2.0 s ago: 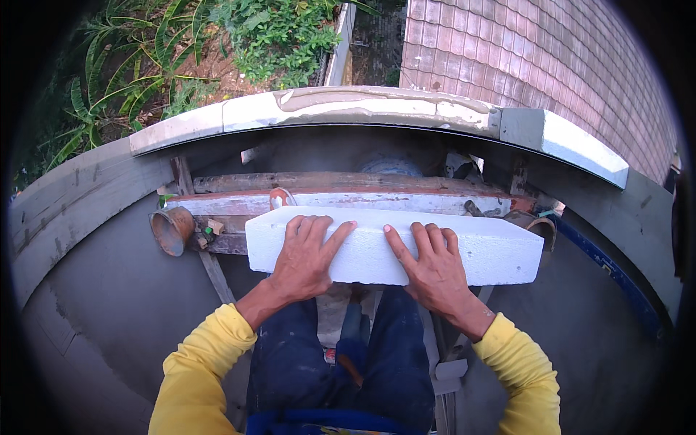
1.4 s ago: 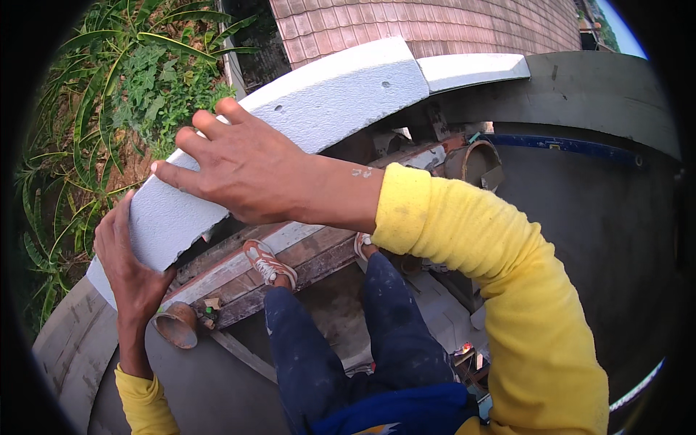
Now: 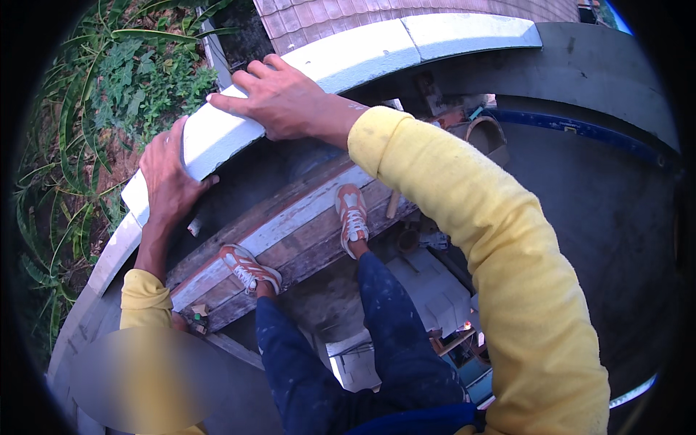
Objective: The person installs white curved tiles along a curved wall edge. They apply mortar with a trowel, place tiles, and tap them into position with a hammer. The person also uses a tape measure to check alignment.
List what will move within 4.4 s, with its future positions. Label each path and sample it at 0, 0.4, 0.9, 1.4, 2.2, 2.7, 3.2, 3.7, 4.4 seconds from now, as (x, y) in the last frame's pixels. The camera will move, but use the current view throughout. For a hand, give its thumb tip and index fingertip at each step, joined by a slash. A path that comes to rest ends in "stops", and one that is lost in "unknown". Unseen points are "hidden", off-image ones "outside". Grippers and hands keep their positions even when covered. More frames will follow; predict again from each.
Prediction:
long white masonry block: (281, 89) (281, 87) (269, 90) (238, 103) (214, 140) (193, 161) (185, 168) (187, 158) (240, 120)
wooden-handled club hammer: (393, 202) (393, 202) (393, 202) (406, 170) (182, 280) (170, 264) (163, 263) (168, 261) (275, 245)
left hand: (205, 177)/(184, 116) (203, 175)/(185, 111) (199, 178)/(173, 114) (184, 155)/(165, 116) (214, 144)/(199, 106) (214, 140)/(201, 105) (213, 140)/(211, 108) (211, 141)/(203, 102) (217, 150)/(204, 106)
right hand: (259, 114)/(214, 101) (259, 113)/(215, 97) (373, 191)/(381, 184) (395, 190)/(406, 190) (211, 285)/(216, 273) (187, 274)/(196, 262) (172, 274)/(185, 263) (176, 269)/(191, 262) (278, 159)/(297, 156)

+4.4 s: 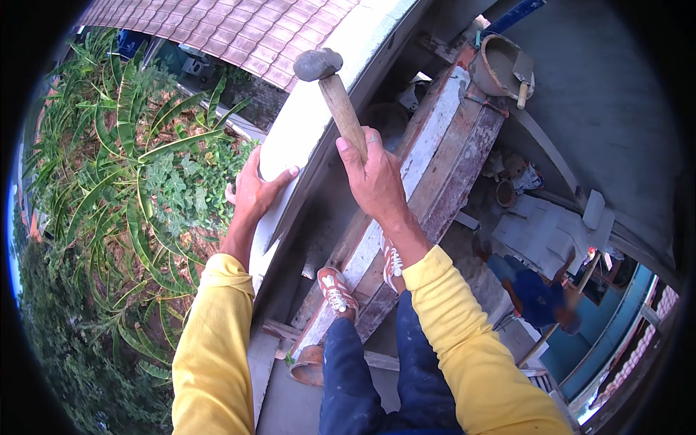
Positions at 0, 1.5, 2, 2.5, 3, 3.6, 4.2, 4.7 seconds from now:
long white masonry block: (299, 141) (292, 143) (284, 153) (285, 169) (305, 121) (299, 129) (313, 117) (300, 138)
wooden-handled club hammer: (339, 107) (327, 127) (345, 257) (282, 270) (349, 251) (333, 102) (379, 209) (414, 305)
left hand: (294, 170)/(265, 147) (300, 166)/(272, 146) (300, 157)/(264, 135) (293, 156)/(266, 137) (300, 167)/(262, 140) (302, 167)/(261, 139) (310, 162)/(268, 137) (359, 270)/(339, 251)
right hand: (342, 139)/(356, 136) (325, 145)/(334, 156) (342, 274)/(355, 256) (296, 286)/(300, 273) (335, 271)/(347, 256) (324, 108)/(338, 119) (366, 225)/(368, 231) (408, 310)/(415, 317)

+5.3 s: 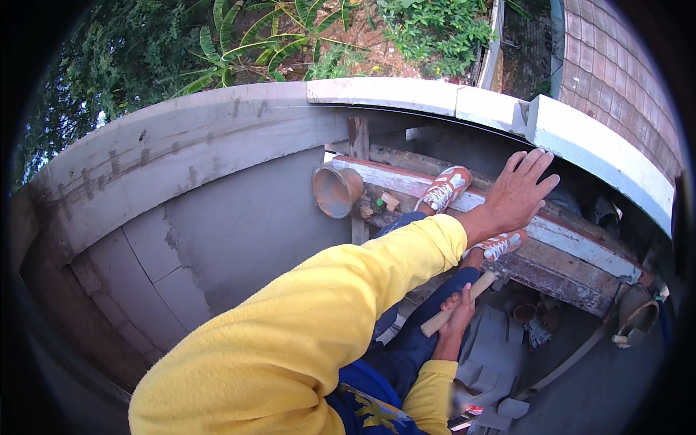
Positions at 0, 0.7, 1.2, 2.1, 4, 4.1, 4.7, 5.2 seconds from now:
wooden-handled club hammer: (474, 291) (486, 294) (505, 316) (607, 343) (640, 264) (639, 261) (632, 229) (635, 226)
left hand: (541, 206)/(556, 180) (566, 152)/(578, 112) (553, 133)/(565, 104) (639, 184)/(634, 138) (666, 195)/(666, 157) unknown
right hand: (472, 283)/(466, 291) (471, 286)/(467, 291) (501, 303)/(491, 307) (592, 345)/(591, 341) (640, 252)/(632, 253) (640, 248)/(632, 249) (638, 216)/(630, 215) (637, 212)/(629, 214)

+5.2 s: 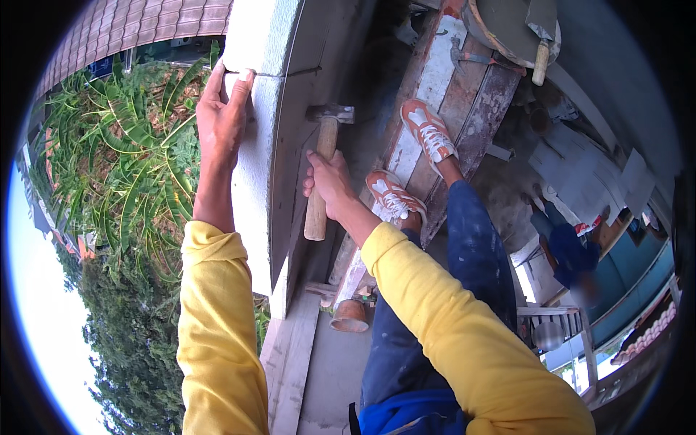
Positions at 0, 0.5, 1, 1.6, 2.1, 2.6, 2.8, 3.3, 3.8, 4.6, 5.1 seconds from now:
wooden-handled club hammer: (324, 150) (328, 149) (313, 199) (340, 197) (454, 129) (459, 137) stops
mortar trowel with wooden handle: (543, 34) (543, 34) (543, 34) (543, 34) (543, 34) (548, 36) (544, 35) (347, 203) (298, 244) (322, 108) (461, 85)
left hand: (251, 72)/(237, 58) (255, 68)/(238, 54) (267, 168)/(223, 157) (274, 169)/(228, 157) (375, 258)/(356, 237) (388, 300)/(378, 289) (396, 323)/(376, 306) (373, 334)/(356, 322) (351, 338)/(339, 328) (392, 337)/(379, 329) (399, 335)/(384, 326)
right hand: (307, 151)/(317, 157) (313, 152)/(324, 157) (325, 218)/(337, 178) (355, 205)/(366, 173) (457, 140)/(466, 128) (534, 49)/(558, 58) (535, 47)/(554, 57) (352, 219)/(361, 215) (300, 247)/(301, 252) (321, 123)/(321, 132) (452, 127)/(447, 127)

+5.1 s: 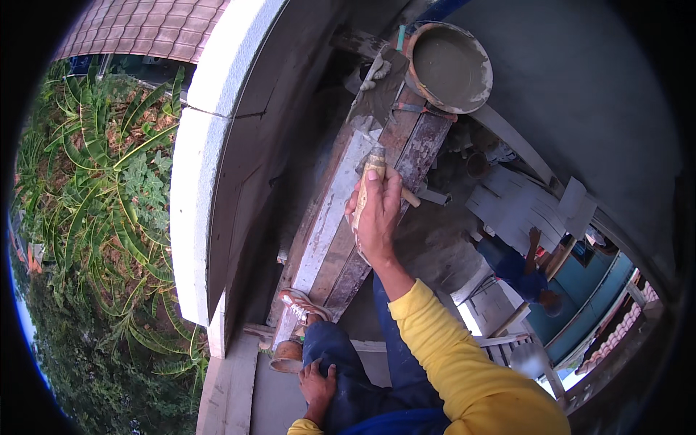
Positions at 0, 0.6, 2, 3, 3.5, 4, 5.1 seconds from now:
mortar trowel with wooden handle: (376, 130) (476, 147) outside (225, 80) (218, 108) (183, 184) (236, 294)
left hand: (335, 368)/(320, 361) (325, 358)/(312, 351) (171, 203)/(168, 204) (170, 204)/(166, 206) (170, 205)/(172, 211) (170, 221)/(163, 229) (355, 359)/(350, 345)
right hand: (370, 169)/(368, 169) (475, 186)/(480, 173) outside (232, 52)/(235, 43) (220, 82)/(222, 72) (198, 173)/(199, 161) (294, 288)/(288, 269)

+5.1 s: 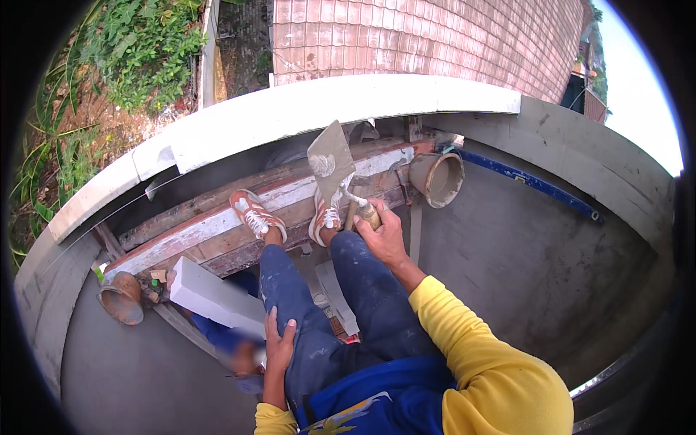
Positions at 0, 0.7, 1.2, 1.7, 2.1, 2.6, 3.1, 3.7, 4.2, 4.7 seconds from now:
mortar trowel with wooden handle: (341, 179) (436, 188) (440, 202) (398, 192) (221, 194) (215, 146) (149, 183) (110, 193) (298, 194) (443, 198)
left hand: (292, 321)/(274, 308) (234, 270)/(226, 265) (300, 272)/(290, 266) (301, 279)/(293, 273) (221, 272)/(221, 268) (212, 282)/(215, 276) (188, 294)/(188, 288) (183, 296)/(183, 290) (196, 282)/(198, 276) (240, 320)/(220, 310)
right hand: (358, 216)/(366, 201) (433, 192)/(436, 198) (437, 210)/(432, 215) (400, 215)/(400, 217) (240, 222)/(244, 211) (203, 169)/(212, 154) (153, 202)/(153, 190) (121, 217)/(130, 212) (303, 222)/(313, 212) (438, 202)/(443, 205)

